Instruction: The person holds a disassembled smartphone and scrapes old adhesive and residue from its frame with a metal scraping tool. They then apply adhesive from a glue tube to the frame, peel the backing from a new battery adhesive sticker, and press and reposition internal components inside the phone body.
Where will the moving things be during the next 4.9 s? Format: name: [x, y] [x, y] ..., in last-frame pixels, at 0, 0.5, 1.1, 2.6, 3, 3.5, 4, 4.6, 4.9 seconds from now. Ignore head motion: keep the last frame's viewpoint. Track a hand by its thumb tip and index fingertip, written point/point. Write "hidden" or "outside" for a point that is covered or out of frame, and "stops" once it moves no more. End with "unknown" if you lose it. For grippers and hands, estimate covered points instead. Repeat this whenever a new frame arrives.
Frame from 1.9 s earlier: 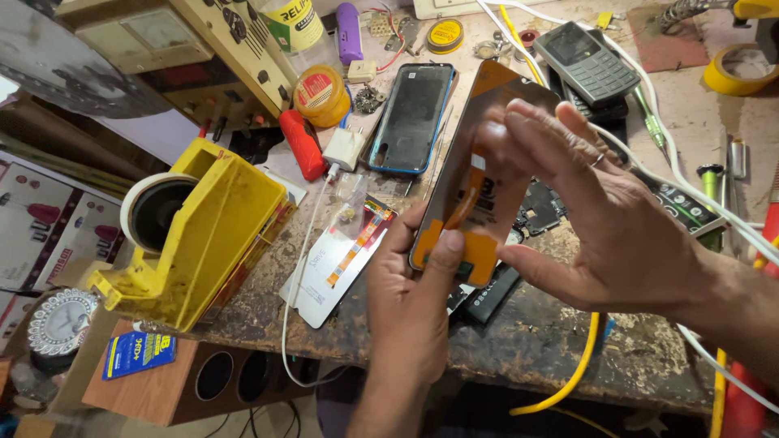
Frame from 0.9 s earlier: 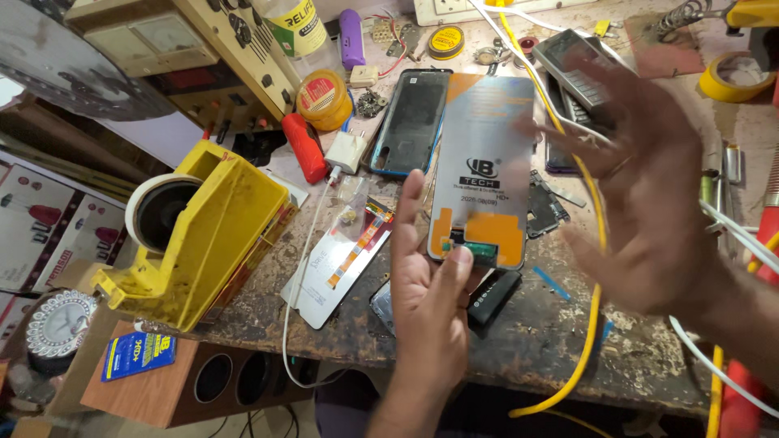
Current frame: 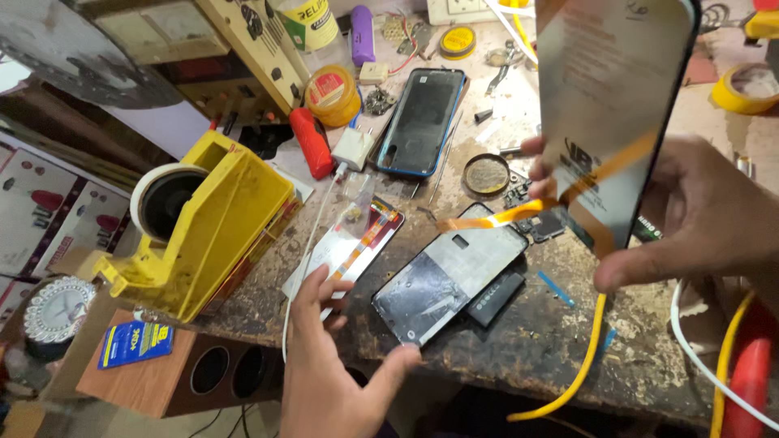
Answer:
replacement phone screen with gold logos and orange flex cable: [609, 122] [559, 151] [529, 182] [438, 263] [439, 240] [445, 240] [452, 237] [456, 236] [459, 239]
disassembled smartphone body with circuit board: [449, 275] [441, 278] [421, 267] hidden hidden hidden hidden hidden hidden
left hand: [410, 352]/[319, 265] [419, 344]/[314, 265] [373, 318]/[284, 222] [384, 326]/[342, 217] [392, 298]/[341, 204] [350, 263]/[356, 223] [375, 257]/[382, 233] [393, 257]/[382, 222] [407, 259]/[387, 224]
right hand: [600, 287]/[544, 167] [589, 275]/[538, 183] [576, 274]/[526, 164] [556, 181]/[542, 196] [520, 223]/[515, 222] [522, 223]/[513, 218] [531, 216]/[528, 209] [534, 218]/[532, 206] [531, 227]/[532, 211]

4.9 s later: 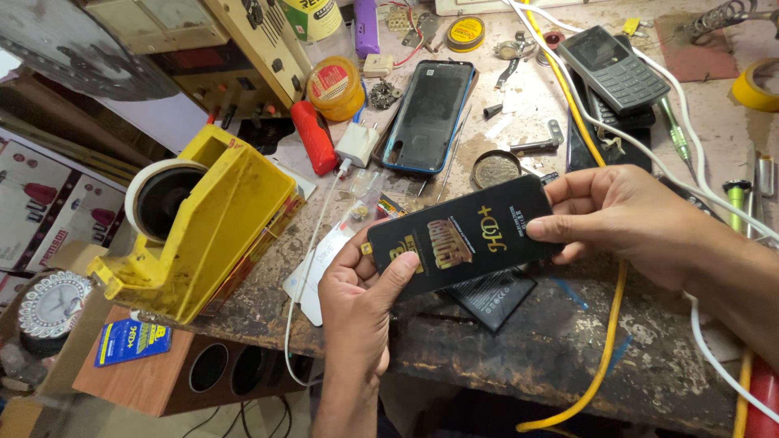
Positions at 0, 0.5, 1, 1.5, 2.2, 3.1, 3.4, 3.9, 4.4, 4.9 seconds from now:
replacement phone screen with gold logos and orange flex cable: [464, 237] [472, 235] [469, 241] [472, 252] [468, 230] [491, 191] [482, 183] [452, 174] [434, 229] [420, 229]
left hand: [411, 258]/[390, 221] [438, 272]/[413, 224] [444, 281]/[429, 233] [432, 286]/[421, 238] [434, 273]/[420, 228] [478, 231]/[463, 196] [472, 226]/[454, 196] [465, 238]/[446, 208] [477, 244]/[447, 219] [466, 233]/[447, 220]
right hand: [538, 226]/[539, 209] [550, 189]/[536, 191] [574, 163]/[548, 195] [547, 188]/[541, 211] [567, 185]/[538, 163] [526, 228]/[519, 134] [510, 261]/[493, 209] [524, 254]/[507, 203] [524, 243]/[512, 183] [527, 251]/[494, 190]

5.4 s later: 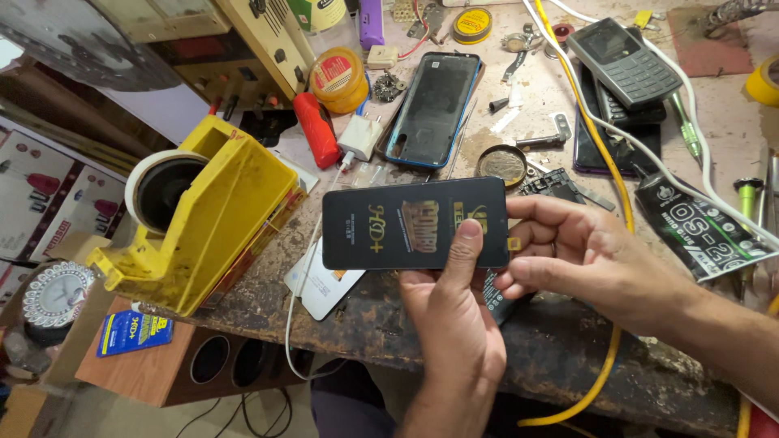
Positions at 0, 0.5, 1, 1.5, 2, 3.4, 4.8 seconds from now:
replacement phone screen with gold logos and orange flex cable: [415, 225] [440, 226] [487, 212] [488, 293] [485, 284] [430, 244] hidden
left hand: [468, 224]/[454, 215] [490, 269]/[485, 240] [402, 261]/[370, 202] [496, 264]/[495, 234] [477, 250]/[474, 226] [394, 228]/[393, 215] [421, 249]/[416, 201]
right hand: [519, 263]/[489, 216] [536, 221]/[508, 187] [581, 181]/[545, 147] [566, 192]/[526, 208] [522, 244]/[490, 183] [500, 293]/[489, 286] [533, 266]/[496, 243]

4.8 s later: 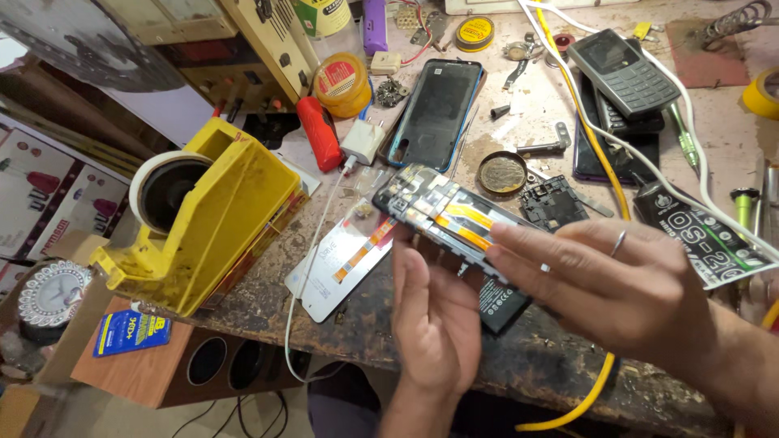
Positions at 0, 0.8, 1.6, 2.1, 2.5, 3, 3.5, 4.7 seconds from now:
disassembled smartphone body with circuit board: [465, 229] [493, 264] [493, 265] [487, 262] [492, 263] [503, 268] [498, 256] [506, 266]
left hand: [422, 253]/[417, 206] [474, 258]/[476, 220] [474, 247]/[480, 225] [466, 239]/[476, 217] [470, 264]/[473, 222] [489, 269]/[489, 220] [507, 295]/[482, 211] [485, 253]/[499, 236]
right hand: [532, 271]/[496, 248] [532, 224]/[525, 192] [524, 247]/[508, 222] [514, 326]/[492, 311] [515, 310]/[484, 290] [512, 270]/[487, 230] [530, 329]/[540, 319] [520, 265]/[501, 240]

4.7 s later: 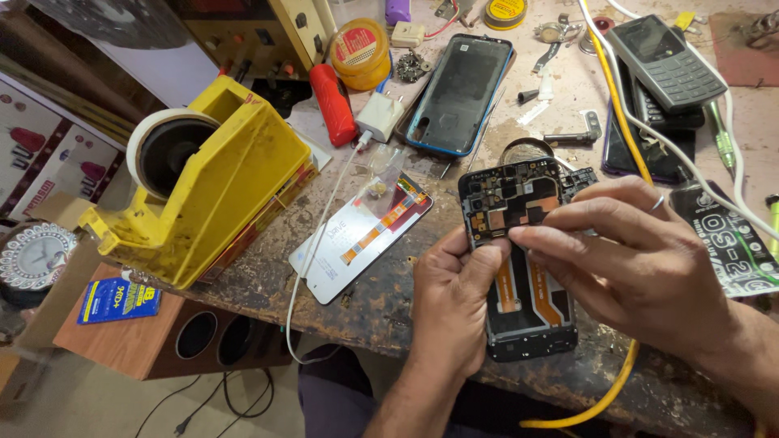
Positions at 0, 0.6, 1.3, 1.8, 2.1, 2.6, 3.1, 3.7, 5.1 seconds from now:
left hand: [497, 244]/[511, 227] [503, 245]/[518, 228] [501, 240]/[519, 227] [509, 243]/[519, 224] [512, 246]/[523, 226] [510, 244]/[522, 227] [513, 254]/[524, 226] [517, 252]/[528, 224] [500, 248]/[508, 230]
right hand: [532, 258]/[518, 231] [545, 263]/[520, 230] [544, 260]/[521, 234] [540, 260]/[518, 226] [550, 257]/[519, 216] [545, 264]/[517, 225] [552, 262]/[517, 223] [543, 260]/[523, 223] [564, 223]/[560, 170]

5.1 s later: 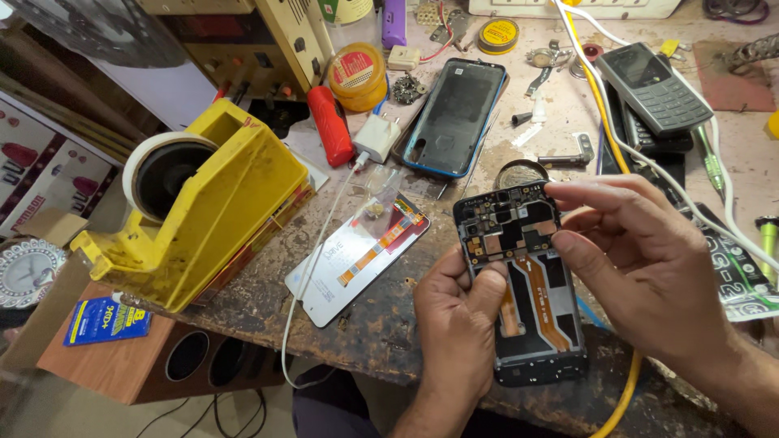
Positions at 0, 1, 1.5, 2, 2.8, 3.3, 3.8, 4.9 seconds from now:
disassembled smartphone body with circuit board: [520, 282] [522, 280] [527, 282] [533, 285] [524, 275] [520, 269] [520, 270] [513, 267]
left hand: [497, 268]/[505, 249] [489, 266]/[508, 239] [517, 270]/[525, 242] [520, 271]/[525, 235] [507, 273]/[505, 231] [504, 262]/[505, 234] [501, 259]/[506, 233] [486, 253]/[494, 233]
right hand: [560, 243]/[555, 191] [537, 281]/[514, 251] [540, 276]/[517, 245] [550, 271]/[526, 241] [558, 245]/[545, 184] [560, 244]/[549, 185] [562, 243]/[553, 188] [562, 252]/[555, 185]

